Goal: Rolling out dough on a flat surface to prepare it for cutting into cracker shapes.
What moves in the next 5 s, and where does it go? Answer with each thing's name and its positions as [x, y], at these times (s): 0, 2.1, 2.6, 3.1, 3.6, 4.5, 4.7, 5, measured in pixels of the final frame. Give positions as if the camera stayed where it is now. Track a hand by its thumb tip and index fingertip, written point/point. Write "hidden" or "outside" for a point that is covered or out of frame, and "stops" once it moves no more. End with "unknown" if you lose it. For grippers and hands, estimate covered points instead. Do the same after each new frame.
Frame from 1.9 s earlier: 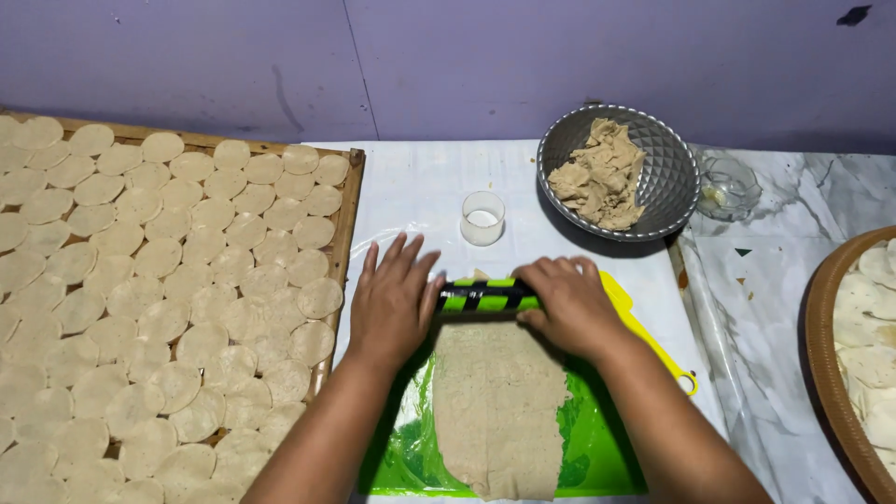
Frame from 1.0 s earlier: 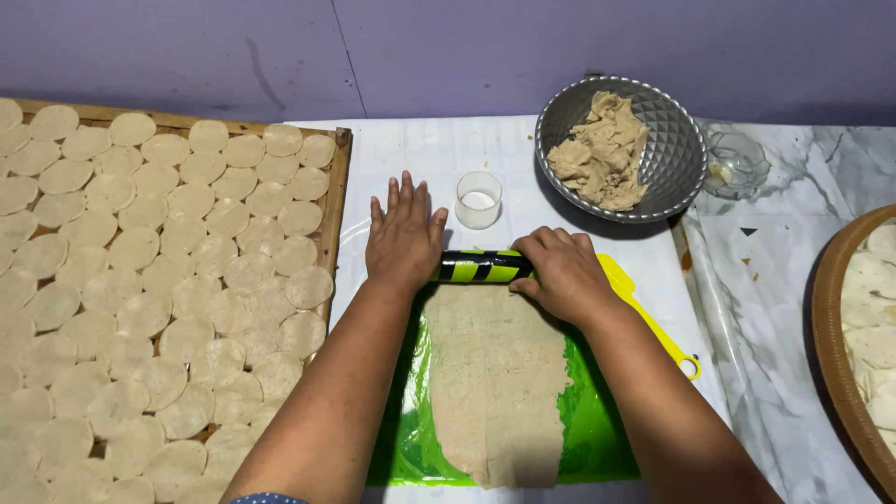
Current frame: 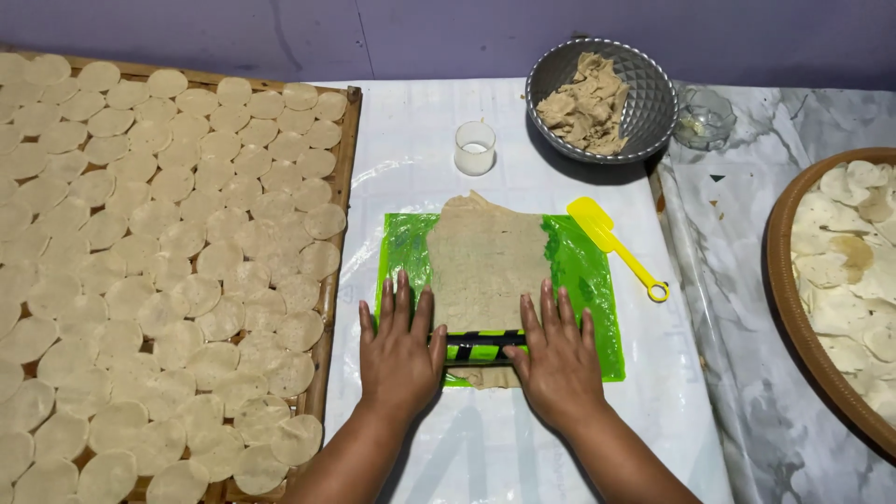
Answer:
green and black striped rolling pin: [479, 347] [546, 300] stops
small lump of dough: hidden [602, 87] [628, 77] [454, 260] [476, 229] [418, 283] [386, 325] [368, 302]
left hand: [444, 329]/[423, 290] [458, 360]/[452, 349] [459, 363]/[452, 349] [475, 297]/[445, 260] [402, 210]/[420, 196] [374, 292]/[433, 281] [370, 302]/[390, 292] [383, 292]/[381, 298]
right hand: [506, 346]/[529, 296] [598, 69]/[603, 58] [634, 34]/[634, 54] [442, 224]/[453, 229] [474, 257]/[477, 202] [403, 300]/[401, 266] [392, 370]/[382, 328] [479, 341]/[471, 319]

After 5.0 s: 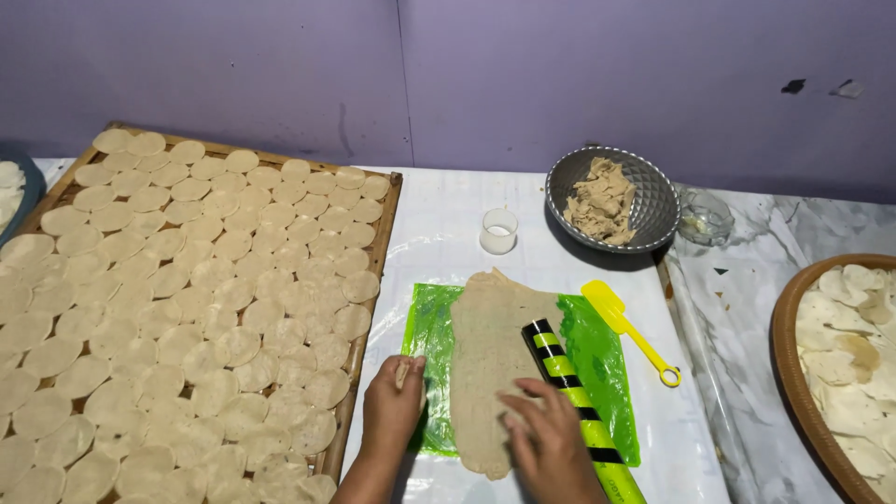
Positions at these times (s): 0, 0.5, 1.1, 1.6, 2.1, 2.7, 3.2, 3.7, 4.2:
green and black striped rolling pin: [581, 410] [580, 398] [585, 370] [479, 391] [470, 359] [474, 393] [474, 381] [471, 377] [477, 423]
small lump of dough: [406, 372] [422, 369] [443, 365] stops
left hand: [420, 364]/[416, 370] [451, 361]/[463, 313] [415, 325]/[403, 289] [423, 365]/[414, 331] [427, 301]/[418, 277] [419, 358]/[408, 325] [423, 345]/[413, 318] [427, 334]/[415, 306] [419, 432]/[423, 392]
right hand: [509, 421]/[502, 399] [578, 432]/[601, 389] [585, 409]/[610, 370] [461, 412]/[474, 357] [461, 320]/[472, 298] [458, 377]/[487, 335] [460, 361]/[483, 325] [461, 355]/[478, 321] [492, 437]/[479, 389]

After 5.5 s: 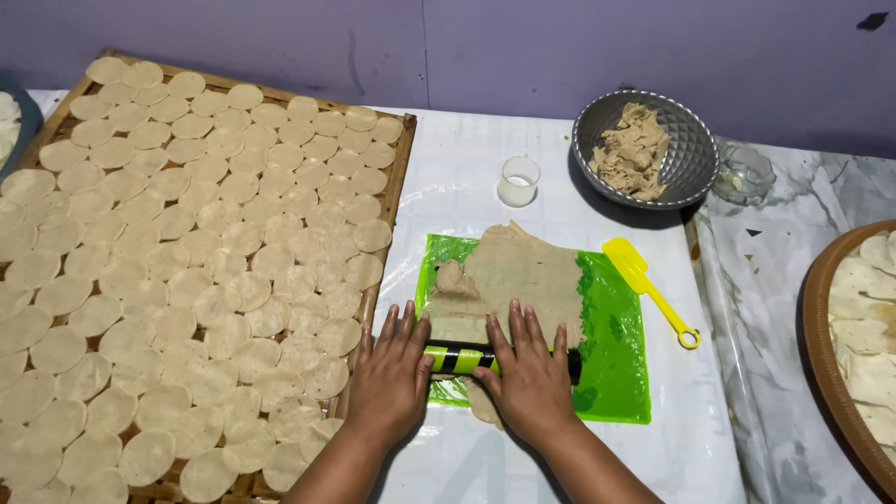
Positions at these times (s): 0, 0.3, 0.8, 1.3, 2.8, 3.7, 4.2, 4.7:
green and black striped rolling pin: [479, 360] [479, 358] [473, 416] [561, 367] [479, 340] [473, 298] [478, 336] [480, 288]
small lump of dough: [454, 314] [454, 314] [454, 314] [460, 291] stops
left hand: [432, 357]/[428, 320] [438, 295]/[421, 264] [436, 402]/[421, 355] [450, 267]/[438, 261] [429, 334]/[418, 297] [436, 240]/[420, 220] [432, 329]/[413, 290] [445, 244]/[426, 217]
right hand: [474, 368]/[489, 314] [507, 292]/[524, 264] [489, 428]/[506, 367] [575, 414]/[595, 375] [485, 364]/[493, 317] [482, 259]/[501, 234] [479, 366]/[510, 316] [488, 262]/[504, 227]

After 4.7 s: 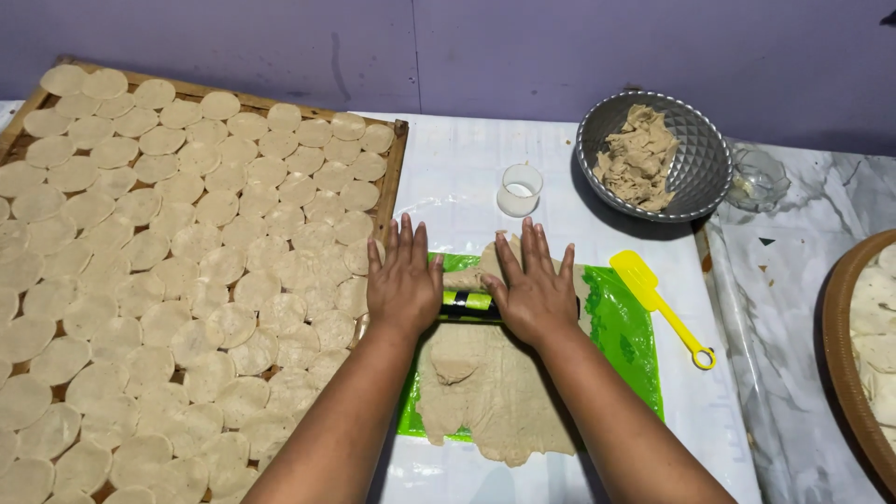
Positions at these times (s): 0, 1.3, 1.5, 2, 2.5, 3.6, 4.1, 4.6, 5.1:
green and black striped rolling pin: [479, 304] [476, 329] [478, 314] [481, 362] [475, 382] [474, 459] [479, 323] [476, 317] [469, 276]
left hand: [438, 257]/[416, 226] [444, 270]/[431, 242] [442, 237]/[423, 211] [427, 332]/[416, 294] [425, 326]/[406, 290] [416, 483]/[413, 432] [442, 299]/[427, 265] [446, 284]/[425, 251] [436, 275]/[431, 240]
right hand: [487, 275]/[503, 234] [495, 270]/[509, 243] [501, 237]/[526, 207] [489, 332]/[506, 300] [507, 321]/[525, 286] [532, 479]/[526, 443] [499, 313]/[527, 279] [491, 318]/[512, 275] [505, 300]/[498, 262]

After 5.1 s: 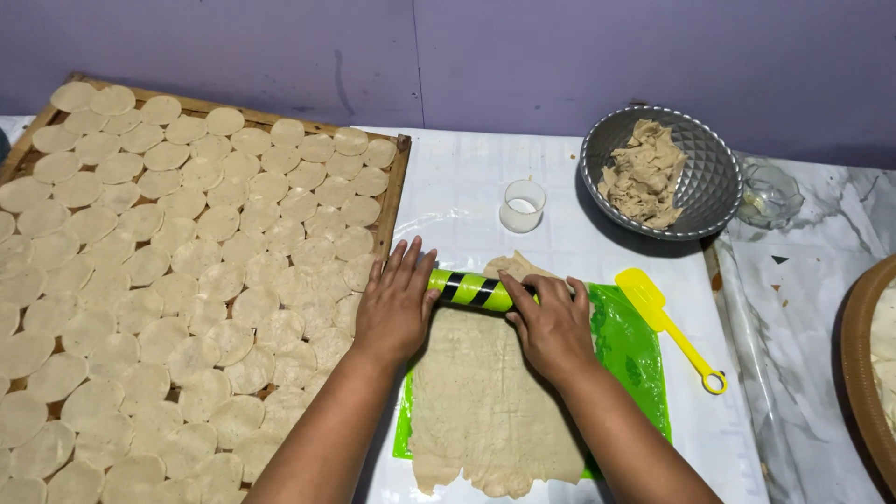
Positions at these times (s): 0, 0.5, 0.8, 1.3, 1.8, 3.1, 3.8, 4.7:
green and black striped rolling pin: [473, 291] [470, 275] [469, 289] [473, 292] [485, 336] [494, 273] [488, 344] [491, 287]
left hand: [439, 290]/[435, 254] [446, 295]/[437, 249] [431, 255]/[425, 243] [439, 256]/[425, 240] [437, 311]/[426, 274] [447, 193]/[423, 174] [433, 342]/[404, 300] [441, 233]/[420, 209]
right hand: [510, 316]/[503, 277] [511, 300]/[511, 259] [493, 280]/[516, 256] [496, 273]/[516, 242] [498, 356]/[533, 307] [507, 221]/[536, 199] [501, 373]/[525, 321] [496, 254]/[518, 226]

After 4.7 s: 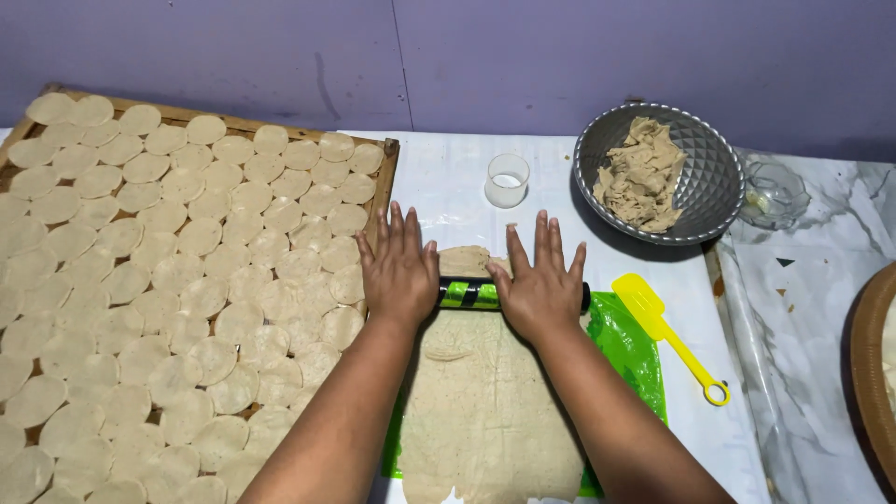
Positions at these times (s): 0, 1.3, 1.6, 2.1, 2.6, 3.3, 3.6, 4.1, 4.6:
green and black striped rolling pin: [484, 294] [466, 406] [476, 401] [469, 433] [475, 501] [500, 447] [498, 459] outside [549, 378]
left hand: [432, 239]/[411, 213] [415, 399]/[404, 352] [423, 327]/[398, 289] [420, 402]/[413, 355] outside/[408, 468] [463, 391]/[442, 352] [461, 407]/[443, 359] outside outside/[468, 488]
right hand: [489, 260]/[512, 230] [496, 408]/[516, 357] [520, 331]/[538, 299] [506, 403]/[524, 363] outside/[547, 460] [548, 403]/[553, 363] [531, 413]/[542, 369] outside [631, 354]/[648, 322]

